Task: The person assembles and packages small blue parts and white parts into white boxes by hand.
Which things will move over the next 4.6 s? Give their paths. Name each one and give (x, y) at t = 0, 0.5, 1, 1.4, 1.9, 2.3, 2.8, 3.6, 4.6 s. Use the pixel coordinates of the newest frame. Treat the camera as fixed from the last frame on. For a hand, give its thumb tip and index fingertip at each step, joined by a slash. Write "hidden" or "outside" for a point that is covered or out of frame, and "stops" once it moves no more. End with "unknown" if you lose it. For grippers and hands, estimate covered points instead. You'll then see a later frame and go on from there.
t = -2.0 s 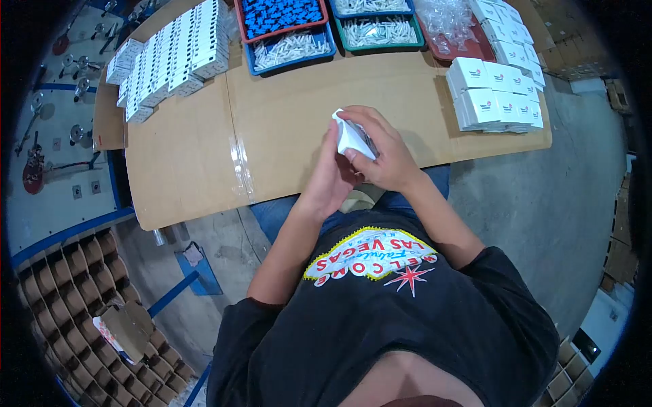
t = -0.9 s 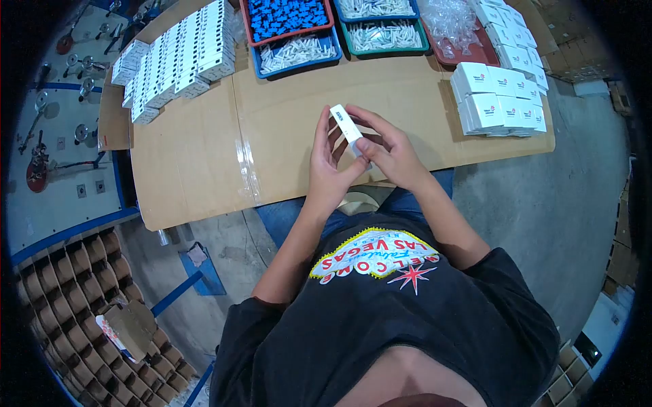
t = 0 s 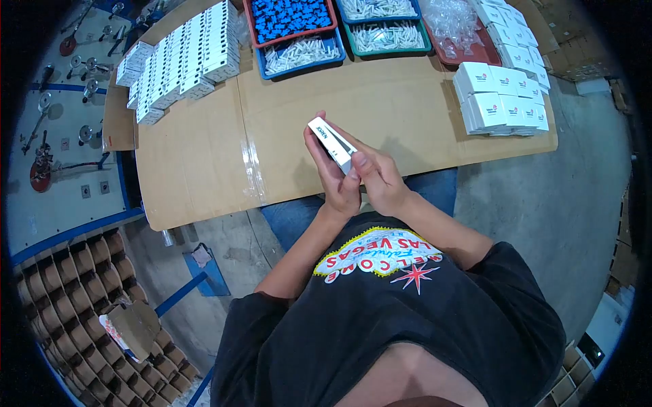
white square box base with fittings: (330, 146) (338, 142) (337, 147) (343, 150) (333, 144) (337, 135) (337, 141) (345, 135) (347, 147)
white square cover plate: (337, 140) (345, 136) (345, 138) (347, 140) (340, 139) (344, 134) (341, 139) (350, 134) (353, 143)
left hand: (358, 169)/(312, 121) (361, 160)/(314, 119) (335, 139)/(328, 122) (310, 131)/(347, 131) (322, 132)/(348, 134) (330, 133)/(355, 138) (333, 137)/(354, 139) (366, 160)/(326, 112) (339, 135)/(360, 131)
right hand: (355, 157)/(334, 123) (362, 150)/(339, 126) (364, 137)/(348, 128) (359, 167)/(345, 133) (359, 161)/(345, 136) (355, 156)/(347, 127) (350, 160)/(344, 131) (353, 150)/(346, 117) (357, 160)/(348, 127)

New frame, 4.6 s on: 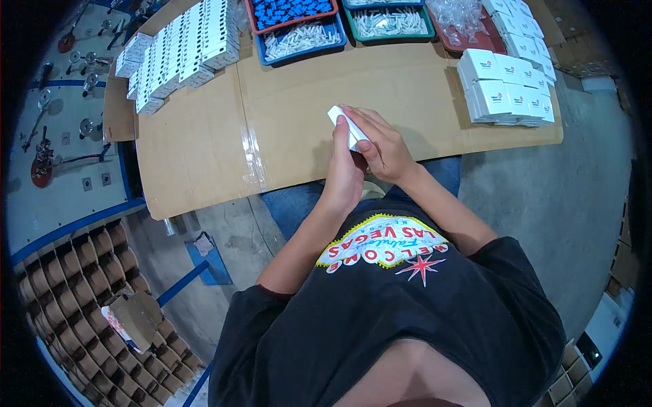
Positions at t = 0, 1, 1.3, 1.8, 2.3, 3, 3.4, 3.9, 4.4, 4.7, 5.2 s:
white square box base with fittings: (346, 130) (356, 134) (351, 129) (346, 135) (344, 129) (362, 134) (346, 138) (326, 126) (331, 128) (332, 129) (352, 134)
white square cover plate: (352, 126) (363, 129) (357, 125) (352, 129) (350, 123) (366, 131) (351, 133) (331, 121) (336, 122) (338, 124) (357, 132)
left hand: (338, 118)/(360, 114) (335, 113)/(371, 119) (334, 111)/(368, 117) (335, 118)/(362, 116) (337, 118)/(363, 117) (365, 157)/(346, 98) (330, 118)/(357, 118) (333, 123)/(331, 120) (336, 126)/(337, 121) (343, 129)/(321, 107) (370, 155)/(338, 105)
right hand: (357, 143)/(347, 110) (356, 150)/(347, 108) (350, 145)/(346, 106) (353, 139)/(346, 111) (358, 134)/(345, 106) (364, 117)/(353, 103) (355, 146)/(348, 110) (346, 144)/(341, 124) (354, 143)/(345, 120) (359, 129)/(350, 105) (349, 129)/(341, 122)

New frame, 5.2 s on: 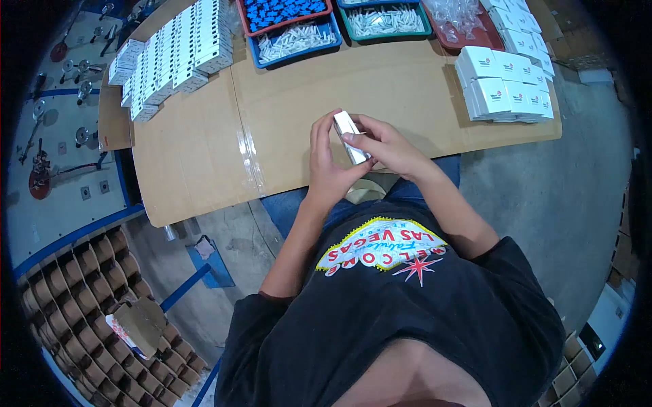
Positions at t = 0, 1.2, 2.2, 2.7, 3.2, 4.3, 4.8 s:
white square box base with fittings: (350, 139) (345, 142) (354, 153) (324, 137) (323, 129) (327, 125) (327, 125)
white square cover plate: (356, 136) (353, 135) (350, 125) (386, 115) (381, 110) (393, 108) (393, 108)
left hand: (370, 160)/(335, 109) (307, 134)/(351, 125) (332, 134)/(357, 127) (315, 135)/(319, 131) (338, 145)/(300, 123) (347, 143)/(304, 114) (346, 144)/(306, 117)
right hand: (347, 135)/(339, 126) (353, 155)/(341, 119) (369, 131)/(351, 120) (402, 102)/(398, 97) (378, 131)/(385, 110) outside outside

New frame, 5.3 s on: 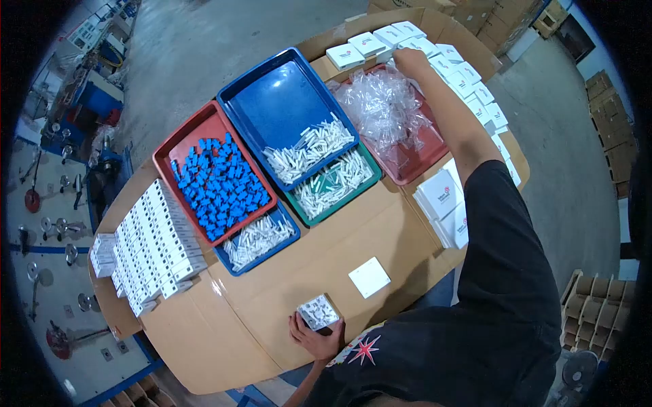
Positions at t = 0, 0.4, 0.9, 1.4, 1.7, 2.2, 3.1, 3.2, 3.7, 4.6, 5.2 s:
small clear plastic bag: (391, 65) (406, 96) (359, 332) (354, 341) (354, 331) (359, 327) (345, 324) (344, 322) (345, 325) (346, 323) (345, 337)
left hand: (340, 320)/(296, 314) (321, 334)/(292, 330) (341, 333)/(352, 327) (338, 345)/(345, 339) (331, 349)/(334, 344) (365, 334)/(360, 329) (340, 324)/(341, 317) (340, 325)/(342, 317) (334, 332)/(331, 322) (339, 326)/(331, 317) (352, 336)/(341, 329)
right hand: (396, 61)/(398, 59) (416, 104)/(414, 104) (373, 332)/(375, 330) (370, 341)/(369, 340) (370, 330)/(369, 328) (370, 333)/(367, 327) (358, 321)/(357, 310) (356, 320)/(353, 311) (358, 318)/(356, 314) (359, 317)/(354, 314) (352, 338)/(350, 331)

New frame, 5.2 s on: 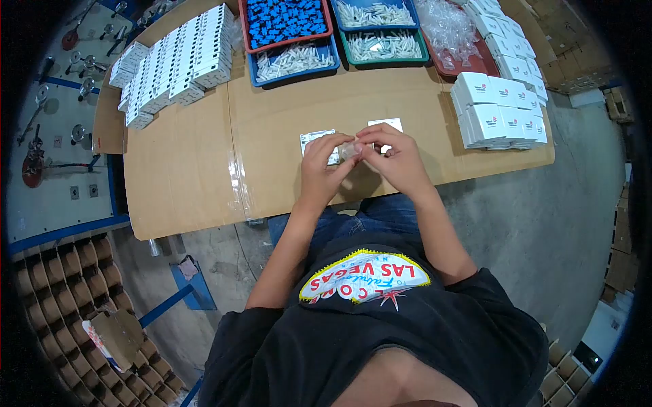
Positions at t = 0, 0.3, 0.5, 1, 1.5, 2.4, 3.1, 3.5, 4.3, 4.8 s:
small clear plastic bag: (349, 151) (354, 152) (355, 156) (355, 165) (341, 170) (330, 163) (329, 162) (327, 165) (325, 166) (326, 172)
small white plastic part: hidden hidden hidden hidden hidden (389, 7) (329, 140) hidden hidden hidden
left hand: (356, 160)/(350, 139) (367, 166)/(352, 137) (367, 168)/(353, 140) (363, 174)/(357, 152) (350, 177)/(344, 159) (326, 154)/(336, 149) (315, 145)/(340, 143) (311, 145)/(339, 144) (309, 148)/(332, 145) (309, 155)/(339, 158)
right hand: (360, 148)/(359, 144) (364, 139)/(354, 144) (361, 139)/(354, 146) (393, 32)/(388, 30) (386, 15)/(386, 14) (386, 4)/(386, 4) (337, 139)/(335, 134) (326, 133)/(321, 137) (308, 151)/(314, 161) (317, 51)/(313, 49)

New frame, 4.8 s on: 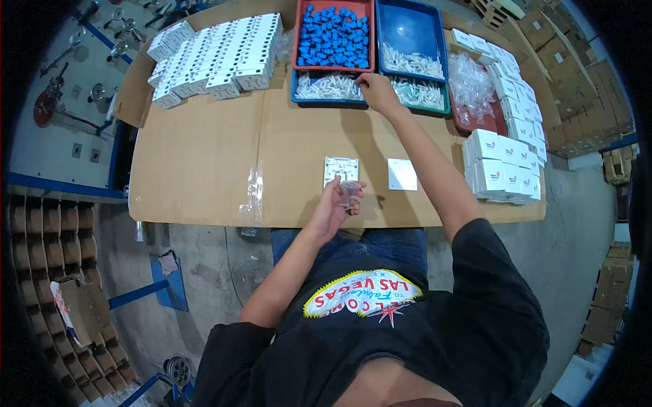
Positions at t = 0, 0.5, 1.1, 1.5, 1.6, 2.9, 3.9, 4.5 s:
small clear plastic bag: (349, 194) (343, 201) (330, 185) (347, 185) stops
small white plastic part: hidden hidden (350, 88) (353, 168) (354, 173) hidden hidden hidden
small white plastic part: hidden hidden hidden hidden hidden hidden (418, 87) (358, 172)
left hand: (338, 176)/(363, 185) (336, 188)/(356, 193) (310, 169)/(341, 166) (331, 170)/(358, 169) (336, 173)/(362, 172) (335, 178)/(359, 181) stops
right hand: (359, 85)/(355, 81) (346, 84)/(340, 79) (349, 91)/(348, 87) (360, 168)/(356, 161) (364, 171)/(359, 167) (397, 105)/(393, 107) (416, 86)/(415, 81) (369, 169)/(366, 164)

